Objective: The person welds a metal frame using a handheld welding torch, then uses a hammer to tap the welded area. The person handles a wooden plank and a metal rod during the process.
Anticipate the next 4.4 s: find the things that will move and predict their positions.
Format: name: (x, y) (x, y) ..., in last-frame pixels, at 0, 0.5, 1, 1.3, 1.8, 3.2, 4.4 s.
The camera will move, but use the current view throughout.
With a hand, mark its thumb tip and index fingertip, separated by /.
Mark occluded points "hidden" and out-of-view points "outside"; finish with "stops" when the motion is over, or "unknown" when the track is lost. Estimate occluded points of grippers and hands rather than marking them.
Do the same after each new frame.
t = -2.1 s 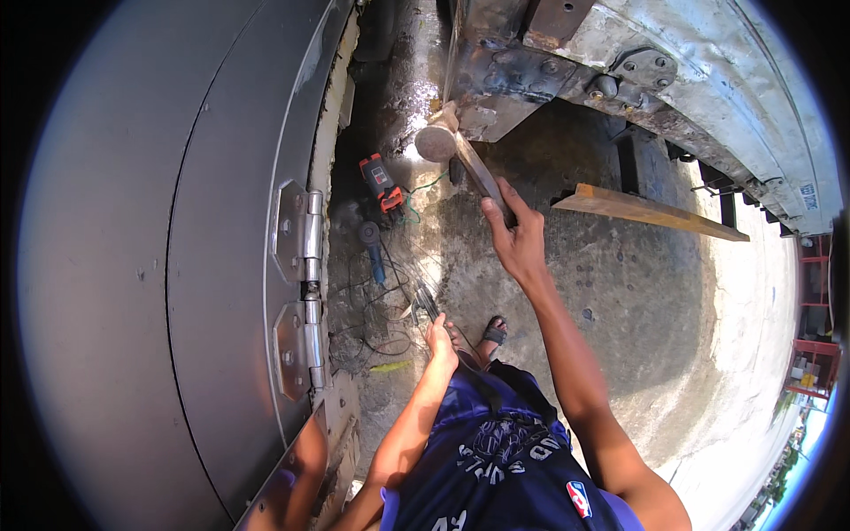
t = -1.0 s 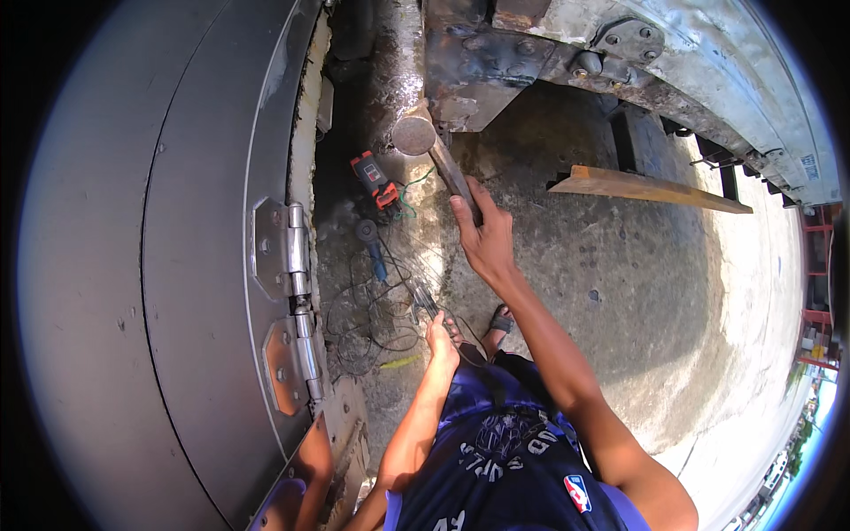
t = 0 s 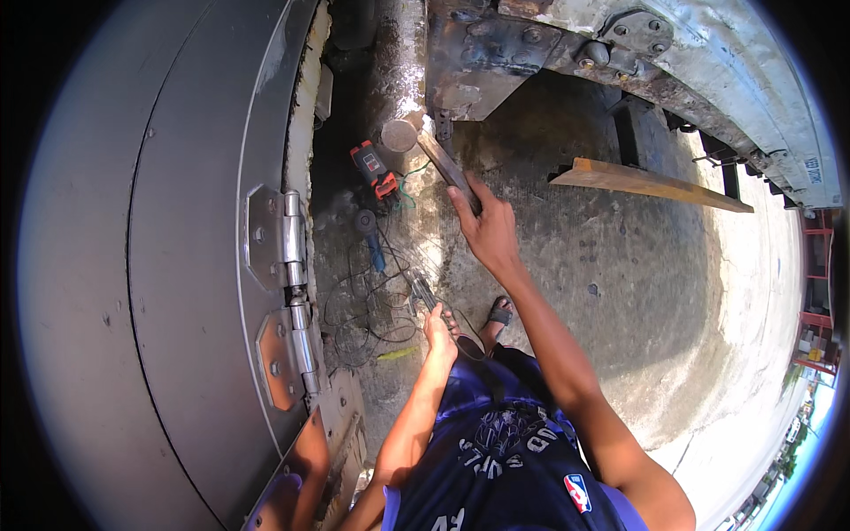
wooden-handled metal hammer: (438, 159) (426, 170) (433, 154) (449, 162) (443, 155) (455, 153) (440, 151)
right hand: (449, 194)/(466, 177) (444, 200)/(464, 183) (446, 191)/(460, 178) (458, 192)/(472, 168) (455, 195)/(472, 168) (465, 191)/(480, 165) (465, 186)/(481, 160)

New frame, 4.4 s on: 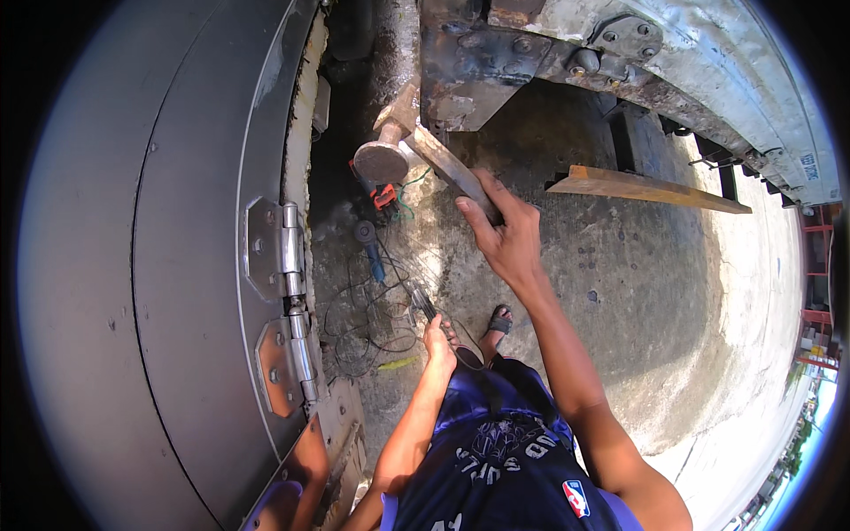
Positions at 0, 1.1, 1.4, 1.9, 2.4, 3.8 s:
wooden-handled metal hammer: (437, 159) (460, 156) (462, 153) (470, 152) (461, 156) (466, 159)
right hand: (461, 194)/(477, 168) (473, 198)/(489, 174) (473, 196)/(490, 172) (478, 191)/(495, 170) (474, 196)/(492, 173) (491, 191)/(510, 169)

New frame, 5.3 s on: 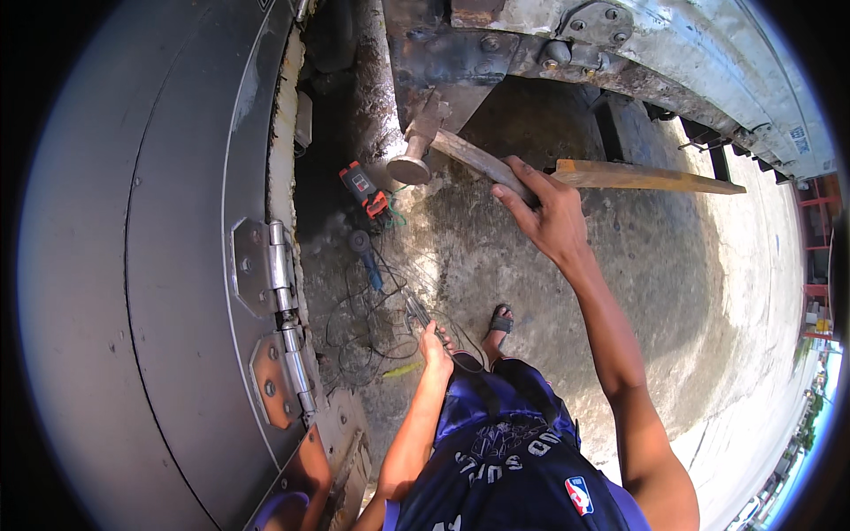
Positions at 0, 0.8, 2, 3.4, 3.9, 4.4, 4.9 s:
wooden-handled metal hammer: (469, 157) (491, 154) (435, 175) (516, 160) (505, 159) (481, 202) (571, 362)
right hand: (499, 193)/(513, 162) (494, 177)/(501, 159) (460, 182)/(407, 192) (518, 177)/(487, 193) (500, 173)/(485, 196) (480, 227)/(479, 247) (566, 373)/(572, 385)

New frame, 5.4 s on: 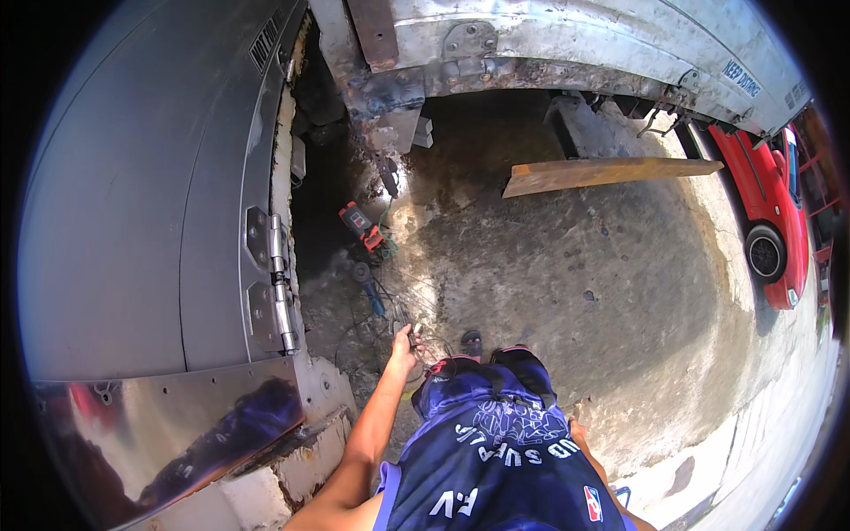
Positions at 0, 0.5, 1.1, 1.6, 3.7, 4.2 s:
wooden-handled metal hammer: (572, 358) (578, 358) (573, 375) (570, 371) (648, 340) (649, 342)
black welding electrode holder with cable: (405, 332) (409, 336) (409, 345) (429, 374) (506, 315) (525, 300)
left hand: (414, 319)/(420, 327) (406, 327)/(412, 337) (416, 346)/(417, 349) (438, 376)/(424, 381) (509, 323)/(502, 328) (529, 308)/(523, 311)
right hand: (576, 413)/(575, 427) (574, 359)/(575, 374) (574, 387)/(585, 394) (569, 375)/(577, 391) (645, 339)/(642, 357) (647, 343)/(648, 358)

